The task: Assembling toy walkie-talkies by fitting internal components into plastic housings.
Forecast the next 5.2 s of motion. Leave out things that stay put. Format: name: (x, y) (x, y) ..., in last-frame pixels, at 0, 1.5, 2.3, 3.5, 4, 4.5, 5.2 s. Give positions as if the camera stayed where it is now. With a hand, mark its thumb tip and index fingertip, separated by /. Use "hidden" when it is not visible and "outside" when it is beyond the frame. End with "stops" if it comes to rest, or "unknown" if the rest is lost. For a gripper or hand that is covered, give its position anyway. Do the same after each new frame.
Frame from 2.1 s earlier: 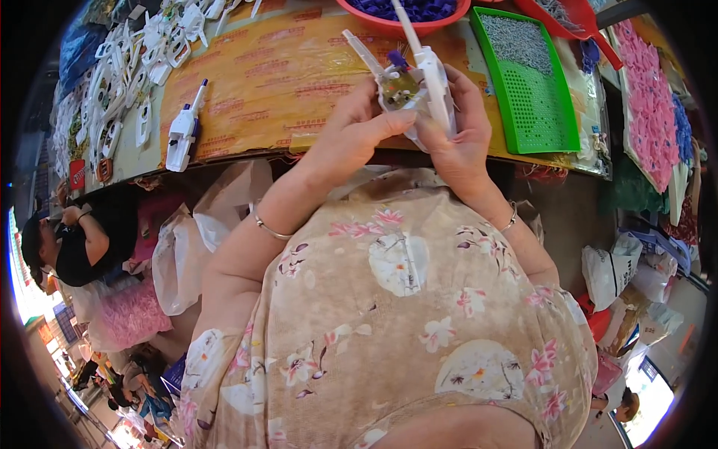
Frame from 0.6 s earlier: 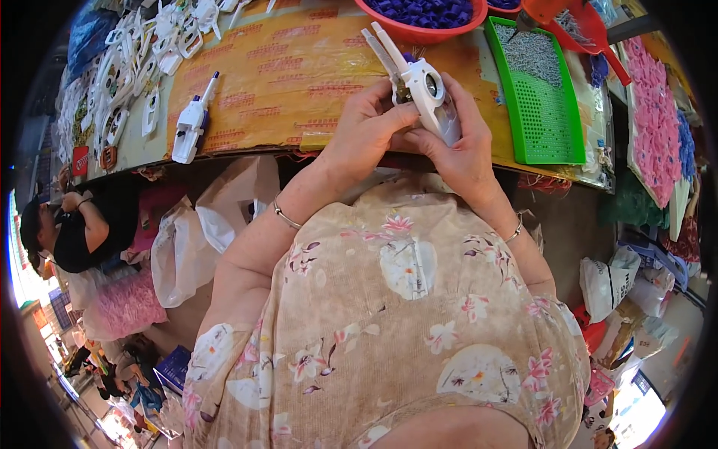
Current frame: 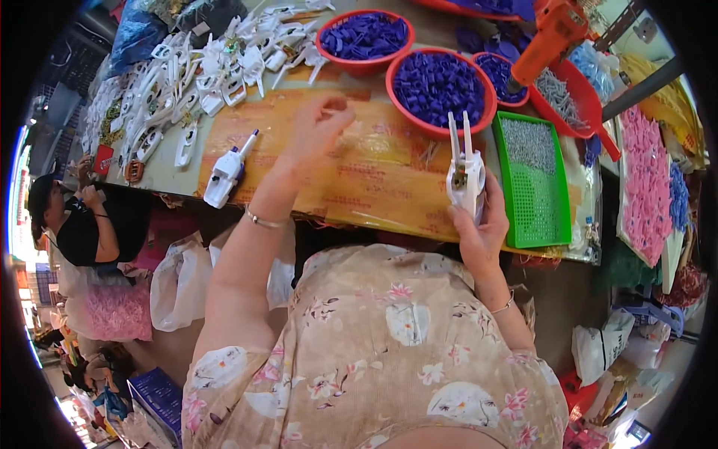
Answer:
purple side button: hidden (406, 190) (428, 176) (429, 176) (430, 173) (438, 181) (432, 184)
left hand: (355, 120)/(353, 108) (407, 192)/(415, 183) (429, 181)/(426, 165) (430, 182)/(424, 169) (435, 179)/(427, 166) (440, 193)/(423, 174) (440, 192)/(439, 160)
right hand: (456, 212)/(484, 169) (448, 205)/(480, 166) (436, 205)/(472, 163) (437, 204)/(474, 165) (439, 204)/(476, 165) (440, 209)/(482, 172) (441, 215)/(474, 172)

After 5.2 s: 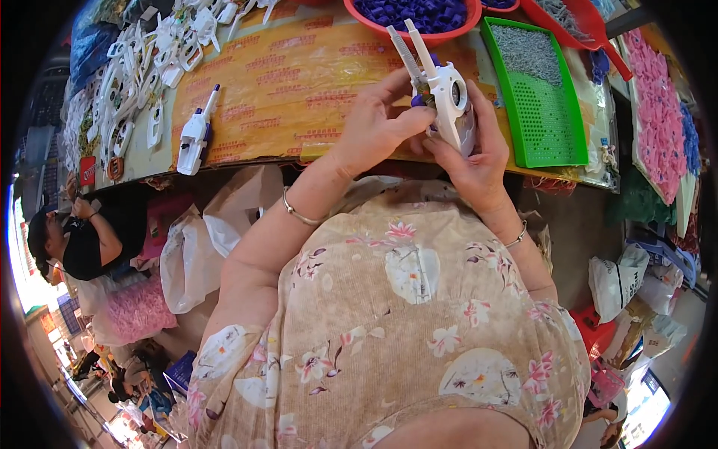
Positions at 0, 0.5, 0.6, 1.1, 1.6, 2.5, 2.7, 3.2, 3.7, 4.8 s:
white toy walkie-talkie body: (449, 104) (437, 109) (436, 111) (436, 111) (433, 111) (422, 102) (412, 107) (394, 101) (412, 113) (413, 122)
purple side button: (418, 102) (408, 106) (407, 107) (403, 108) (402, 109) hidden hidden hidden hidden (390, 98)
left hand: (428, 110)/(423, 74) (419, 118)/(429, 81) (418, 117)/(427, 79) (413, 119)/(419, 75) (414, 125)/(417, 72) (404, 117)/(404, 74) (392, 120)/(396, 76) (374, 93)/(377, 87) (396, 128)/(399, 88) (398, 132)/(400, 108)
right hand: (435, 137)/(467, 85) (435, 137)/(458, 85) (431, 136)/(456, 85) (433, 137)/(457, 88) (432, 134)/(451, 90) (445, 133)/(461, 98) (445, 138)/(449, 116) (430, 120)/(420, 108) (433, 122)/(440, 81) (433, 107)/(429, 97)

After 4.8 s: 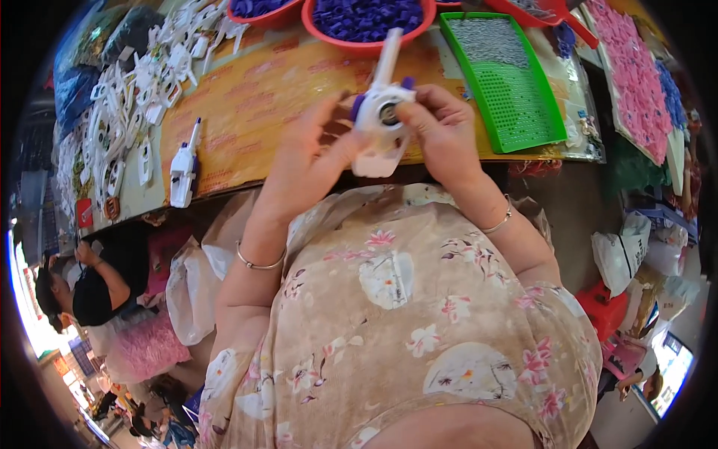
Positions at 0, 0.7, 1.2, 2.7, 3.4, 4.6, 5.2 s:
white toy walkie-talkie body: (383, 127) (365, 138) (371, 159) (378, 163) (384, 183) (374, 127) (305, 93)
purple side button: (357, 108) hidden hidden hidden hidden (343, 112) (274, 97)
purple antenna cap: hidden hidden hidden hidden (405, 87) (352, 34) (244, 40)
left hand: (369, 138)/(368, 115) (357, 74)/(366, 79) (367, 96)/(372, 106) (384, 97)/(390, 98) (404, 117)/(411, 117) (336, 77)/(344, 67) (304, 99)/(308, 75)
right hand: (400, 108)/(394, 100) (395, 99)/(396, 90) outside outside (416, 82)/(402, 82) (390, 130)/(375, 112) outside

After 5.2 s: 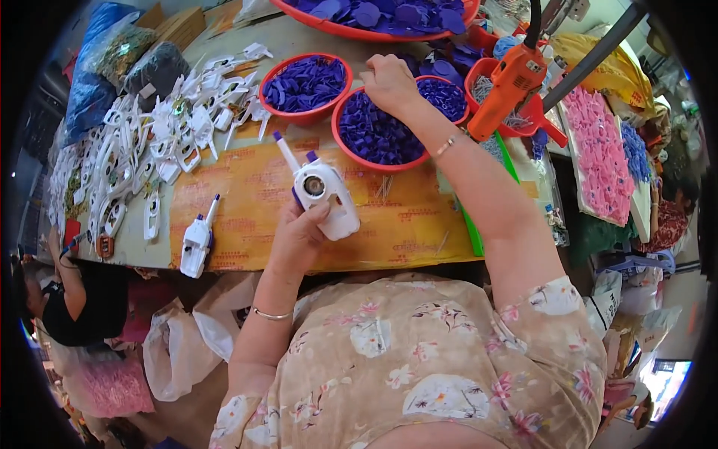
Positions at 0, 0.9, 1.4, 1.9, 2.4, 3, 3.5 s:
white toy walkie-talkie body: (324, 199) (334, 204) (335, 215) (349, 217) (342, 212) (344, 221) (346, 227)
purple antenna cap: (277, 136) (297, 134) (272, 156) (297, 155) (269, 174) (256, 216) (255, 224)
purple faceplate: hidden (427, 30) (360, 201) (358, 213) (350, 213) (348, 229) (349, 236)
left hand: (325, 205)/(327, 181) (301, 187)/(336, 174) (309, 197)/(329, 179) (326, 202)/(339, 182) (342, 218)/(335, 175) (334, 239)/(330, 196) (353, 252)/(346, 206)
right hand: (365, 74)/(373, 67) (408, 39)/(422, 18) (361, 211)/(350, 173) (350, 232)/(358, 189) (359, 227)/(367, 191) (369, 240)/(372, 215) (365, 248)/(368, 221)

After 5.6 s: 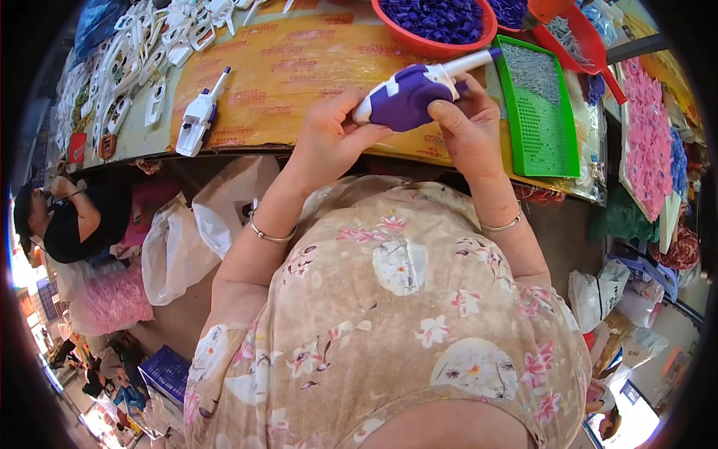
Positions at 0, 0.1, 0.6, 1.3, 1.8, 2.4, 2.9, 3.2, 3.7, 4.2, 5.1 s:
white toy walkie-talkie body: (408, 98) (406, 98) (402, 99) (283, 112) (210, 122) stops
purple antenna cap: (496, 53) (493, 53) (452, 30) (312, 37) (239, 67) stops
white back housing: hidden hidden hidden hidden hidden hidden (329, 95) (374, 144) (335, 123) stops
white front housing with speaker: hidden hidden hidden hidden hidden hidden (272, 27) (306, 45) (321, 28) (343, 73) (278, 64)
small wired circuit board: hidden hidden hidden hidden hidden hidden hidden (346, 76) (346, 76) (342, 72) (336, 65)
white front housing with circuit board: hidden hidden hidden hidden hidden hidden (292, 65) (308, 89) (280, 64) hidden hidden
white back housing: hidden hidden hidden hidden hidden hidden (284, 43) (295, 30) stops
left hand: (386, 128)/(381, 106) (384, 133)/(379, 115) (398, 130)/(380, 75) (283, 95)/(297, 77) (236, 47)/(222, 35) (286, 29)/(279, 20) (289, 122)/(301, 104) (328, 151)/(349, 138) (286, 108)/(304, 84) (340, 61)/(350, 40) (287, 67)/(283, 63)
right hand: (431, 101)/(437, 77) (433, 105)/(433, 78) (417, 107)/(421, 81) (422, 108)/(416, 100) (411, 121)/(407, 114) (403, 131)/(401, 122) (408, 121)/(403, 114) (394, 114)/(394, 94) (374, 65)/(375, 58) (407, 80)/(406, 71) (349, 58)/(346, 47)

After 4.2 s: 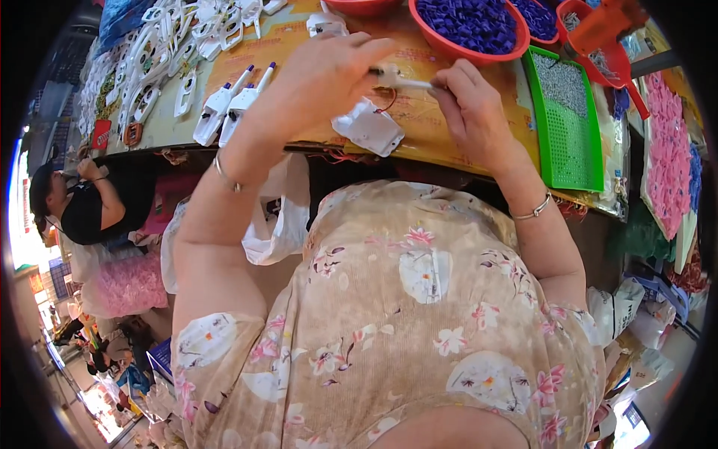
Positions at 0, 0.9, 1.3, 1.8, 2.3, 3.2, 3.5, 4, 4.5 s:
white back housing: (370, 127) (370, 127) (370, 127) (412, 112) (418, 101) (404, 104) (425, 88) (431, 119) (441, 129)
white front housing with speaker: (381, 77) (315, 64) (429, 51) (433, 107) (433, 107) (433, 107) (433, 107) (462, 138) (464, 145)
small wired circuit board: (377, 76) (371, 69) (464, 90) (475, 98) (480, 124) (474, 98) (471, 89) (456, 95) (451, 104)
left hand: (377, 66)/(388, 45) (323, 68)/(318, 64) (432, 57)/(423, 53) (413, 116)/(385, 87) (416, 114)/(407, 82) (404, 105)/(398, 91) (424, 90)/(420, 74) (420, 97)/(434, 92) (425, 108)/(447, 95)
right hand: (441, 88)/(441, 79) (384, 63)/(381, 51) (470, 106)/(475, 93) (477, 117)/(489, 100) (482, 125)/(488, 116) (474, 114)/(479, 110) (483, 106)/(487, 88) (475, 97)/(469, 83) (471, 100)/(470, 94)

